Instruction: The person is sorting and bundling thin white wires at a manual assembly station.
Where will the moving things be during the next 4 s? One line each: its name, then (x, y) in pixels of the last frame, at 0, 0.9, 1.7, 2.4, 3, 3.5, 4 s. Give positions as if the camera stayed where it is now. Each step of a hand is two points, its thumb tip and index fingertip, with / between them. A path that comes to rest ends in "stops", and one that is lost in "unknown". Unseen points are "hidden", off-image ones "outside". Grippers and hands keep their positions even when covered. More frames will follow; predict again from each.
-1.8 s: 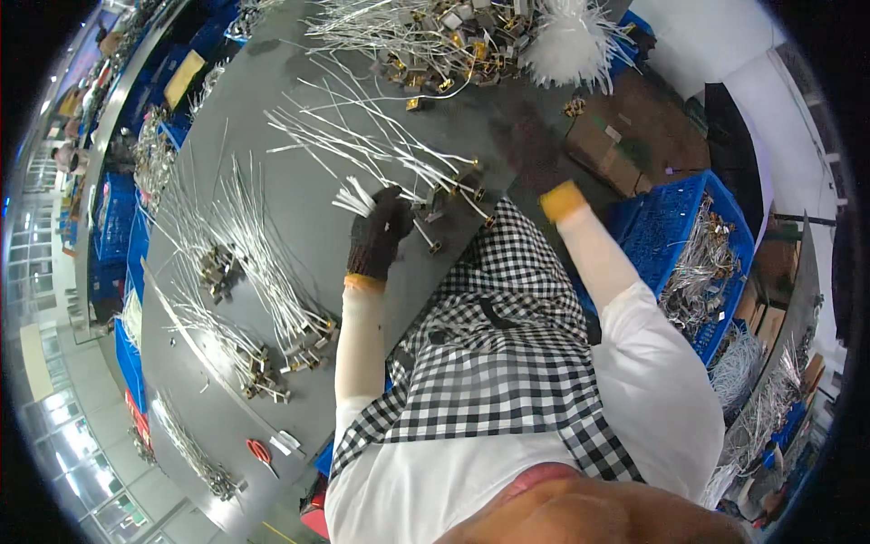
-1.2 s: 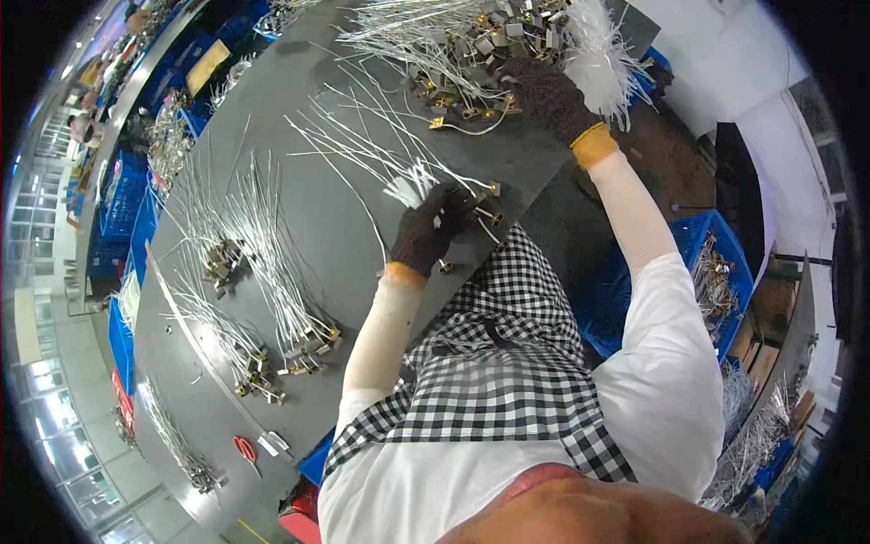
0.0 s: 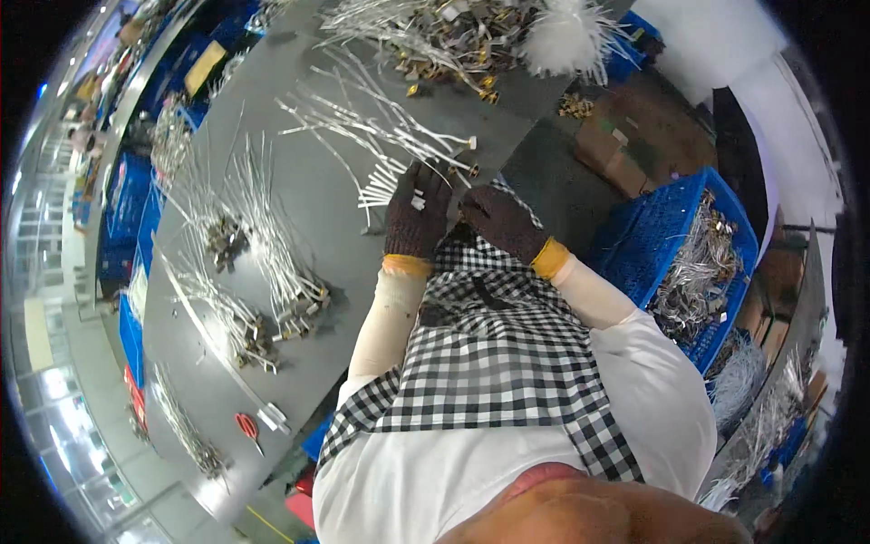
bunch of short white sleeves: (382, 185) (322, 137) (305, 126) (398, 184) (347, 190) (403, 156) (446, 106)
white wire with metal connector: (387, 147) (439, 192) (453, 205) (366, 157) hidden hidden hidden
white wire with metal connector: hidden hidden hidden hidden (420, 54) (434, 60) (501, 140)
left hand: (437, 179)/(429, 166) (355, 127)/(360, 118) (344, 120)/(347, 106) (444, 215)/(439, 183) (386, 197)/(388, 184) (456, 182)/(452, 154) (477, 104)/(485, 101)
right hand: (464, 213)/(463, 200) (553, 286)/(542, 278) (582, 293)/(577, 288) (441, 198)/(432, 177) (488, 128)/(493, 110) (498, 141)/(492, 132) (564, 261)/(561, 254)

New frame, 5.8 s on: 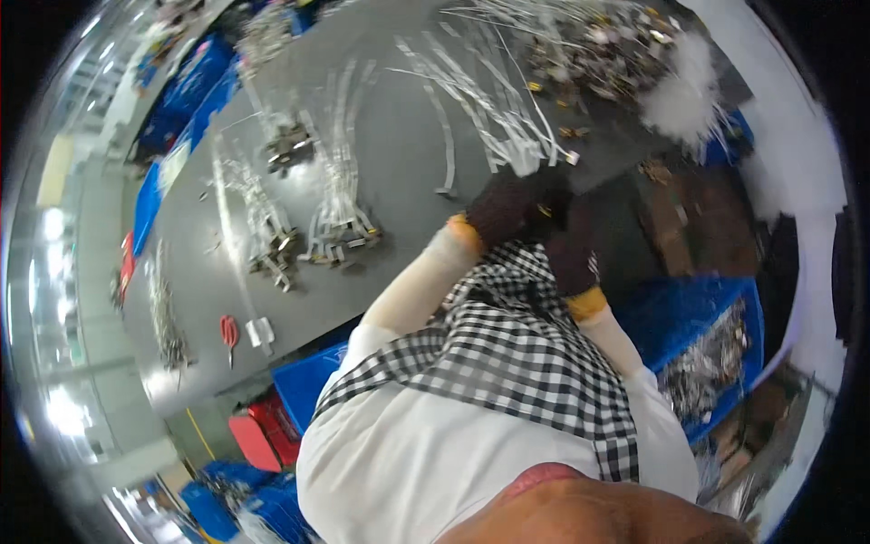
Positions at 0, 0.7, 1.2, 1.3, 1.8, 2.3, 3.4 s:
bunch of short white sleeves: (518, 154) (482, 139) (496, 120) (470, 116) (481, 131) (571, 136) (437, 71)
white wire with metal connector: (523, 88) (519, 111) (493, 108) (492, 101) hidden hidden hidden
white wire with metal connector: hidden hidden hidden hidden (577, 81) (607, 160) (532, 183)
left hand: (553, 212)/(570, 184) (535, 185)/(539, 151) (514, 136)/(513, 135) (492, 131)/(498, 142) (520, 173)/(526, 146) (607, 174)/(609, 154) (463, 68)/(493, 70)
right hand: (536, 210)/(542, 185) (539, 207)/(558, 171) (525, 199)/(534, 171) (538, 184)/(547, 160) (609, 141)/(609, 129) (635, 288)/(637, 279) (609, 338)/(607, 330)

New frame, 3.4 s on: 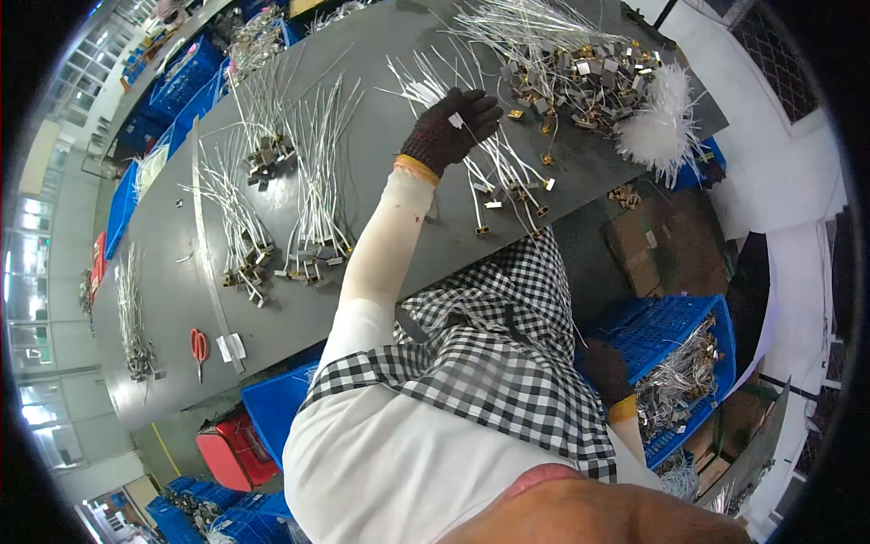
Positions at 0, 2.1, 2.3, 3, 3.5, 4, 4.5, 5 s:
bunch of short white sleeves: (426, 92) (393, 88) (428, 132) (429, 154) (472, 198) (484, 215) (436, 180) (441, 180)
white wire with metal connector: (510, 207) (466, 147) (476, 157) (476, 160) (490, 164) (508, 169) (475, 132) hidden
left hand: (452, 92)/(480, 95) (434, 84)/(444, 78) (485, 150)/(485, 138) (487, 161)/(486, 152) (512, 234)/(531, 210) (508, 236)/(527, 226) (477, 212)/(479, 201) (473, 218)/(482, 202)
right hand: (582, 355)/(580, 348) (520, 270)/(520, 253) (520, 251)/(520, 233) (531, 258)/(523, 256) (526, 246)/(524, 220) (516, 265)/(515, 245) (508, 208)/(517, 195) (543, 160)/(554, 146)

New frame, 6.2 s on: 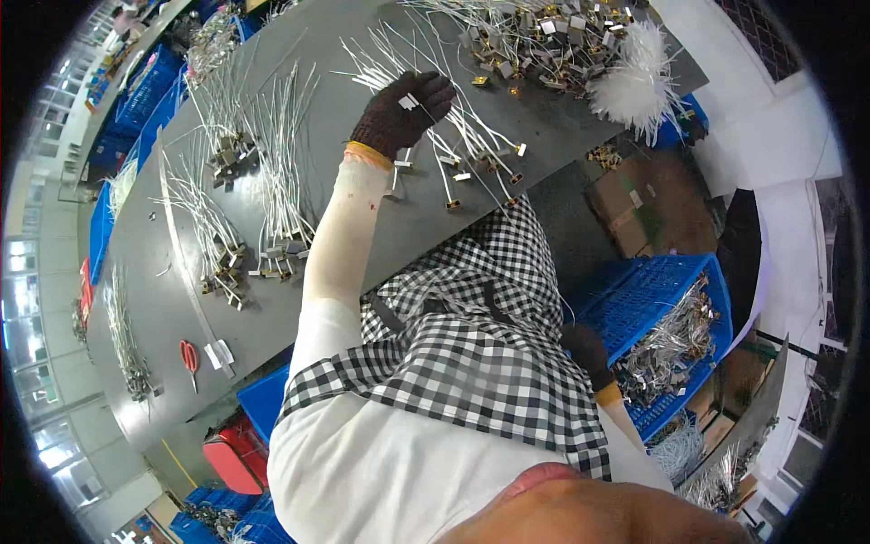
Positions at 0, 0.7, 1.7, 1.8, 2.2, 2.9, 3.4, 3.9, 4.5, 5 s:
bunch of short white sleeves: (377, 76) (388, 85) (435, 145) (439, 144) (436, 150) (421, 157) (451, 148) (434, 135) (508, 110) (454, 66)
white wire with metal connector: (483, 185) (481, 181) (416, 103) (428, 109) (447, 130) (428, 103) hidden hidden hidden hidden
white wire with metal connector: hidden hidden hidden hidden hidden hidden hidden (517, 48) (530, 104) (523, 181)
left hand: (410, 74)/(438, 76) (422, 88)/(446, 86) (491, 194)/(499, 169) (489, 189)/(500, 168) (487, 190)/(502, 165) (461, 210)/(472, 187) (463, 172)/(472, 170) (457, 173)/(464, 160) (546, 144)/(539, 139) (482, 90)/(490, 87)
right hand: (564, 351)/(561, 334) (561, 332)/(557, 321) (516, 210)/(512, 191) (510, 213)/(508, 193) (518, 191)/(517, 171) (470, 162)/(464, 149) (466, 149)/(462, 138) (527, 104)/(535, 94) (545, 194)/(549, 183) (567, 348)/(567, 334)

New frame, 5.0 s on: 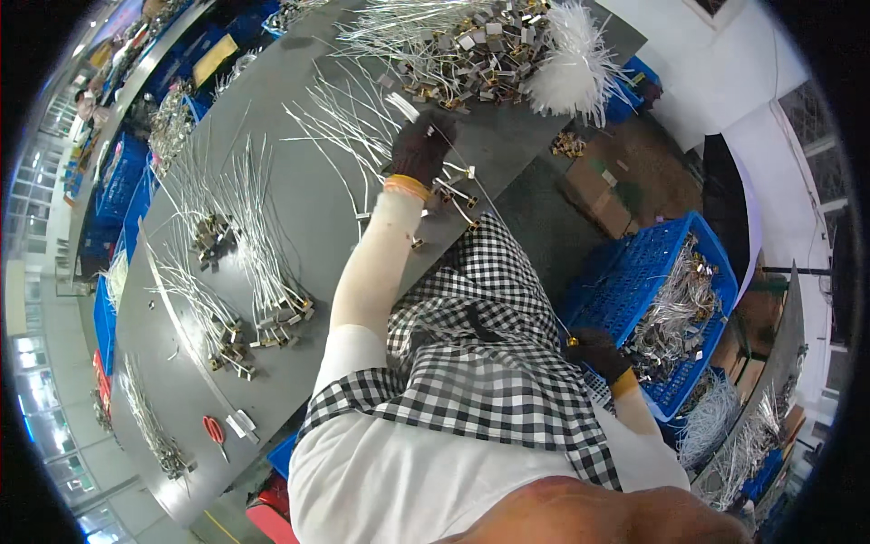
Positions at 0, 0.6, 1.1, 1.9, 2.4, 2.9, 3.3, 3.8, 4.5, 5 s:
bunch of short white sleeves: (402, 107) (385, 104) (439, 174) (362, 185) (390, 178) (416, 148) (465, 132) (469, 113) (402, 107) (445, 183)
white wire with metal connector: (489, 203) (490, 214) (429, 140) hidden hidden hidden hidden hidden hidden hidden
white wire with metal connector: hidden hidden hidden hidden hidden (454, 90) (461, 104) (513, 193) (487, 208) (427, 144)
left hand: (433, 124)/(440, 119) (407, 114)/(415, 108) (476, 221)/(480, 190) (384, 191)/(390, 194) (423, 206)/(418, 194) (449, 186)/(446, 167) (481, 153)/(488, 160) (496, 147)/(495, 139) (432, 117)/(442, 112) (476, 225)/(479, 203)
right hand: (567, 352)/(565, 339) (574, 353)/(568, 340) (481, 248)/(478, 216) (481, 170)/(487, 149) (481, 114)/(478, 112) (496, 130)/(504, 119) (484, 184)/(490, 168) (560, 324)/(559, 329) (567, 348)/(563, 339) (482, 243)/(479, 216)

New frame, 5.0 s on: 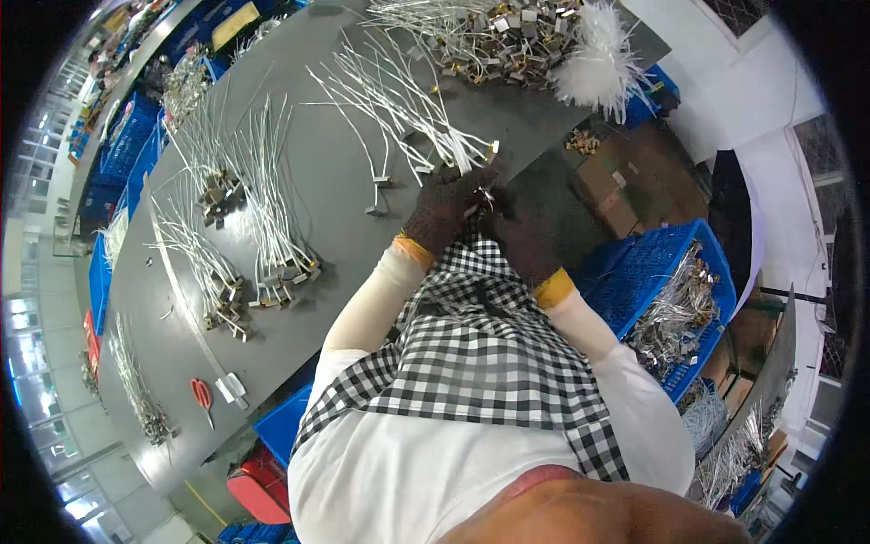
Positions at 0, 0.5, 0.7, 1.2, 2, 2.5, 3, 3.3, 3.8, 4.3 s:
bunch of short white sleeves: (458, 154) (442, 158) (405, 152) (399, 150) (421, 139) (473, 94) (479, 92) (430, 95) (440, 82) (407, 81)
white wire with metal connector: (442, 116) (409, 129) (404, 117) hidden hidden hidden hidden hidden hidden hidden
white wire with metal connector: hidden hidden hidden hidden (469, 65) (486, 74) (489, 74) (473, 100) (501, 175) (490, 183)
white wire with brass connector: hidden hidden hidden hidden hidden hidden hidden (482, 82) (491, 106) (491, 106)
left hand: (487, 198)/(492, 176) (457, 183)/(462, 174) (425, 167)/(432, 166) (413, 165)/(422, 168) (454, 171)/(455, 155) (504, 134)/(503, 120) (499, 120)/(501, 120) (459, 111)/(464, 117) (480, 100)/(479, 96) (431, 86)/(435, 80)
right hand: (491, 217)/(489, 192) (460, 192)/(457, 170) (456, 179)/(458, 159) (494, 92)/(493, 90) (505, 108)/(505, 105) (512, 132)/(510, 126) (503, 134)/(497, 133) (508, 172)/(499, 173) (568, 334)/(561, 328) (574, 335)/(570, 328)

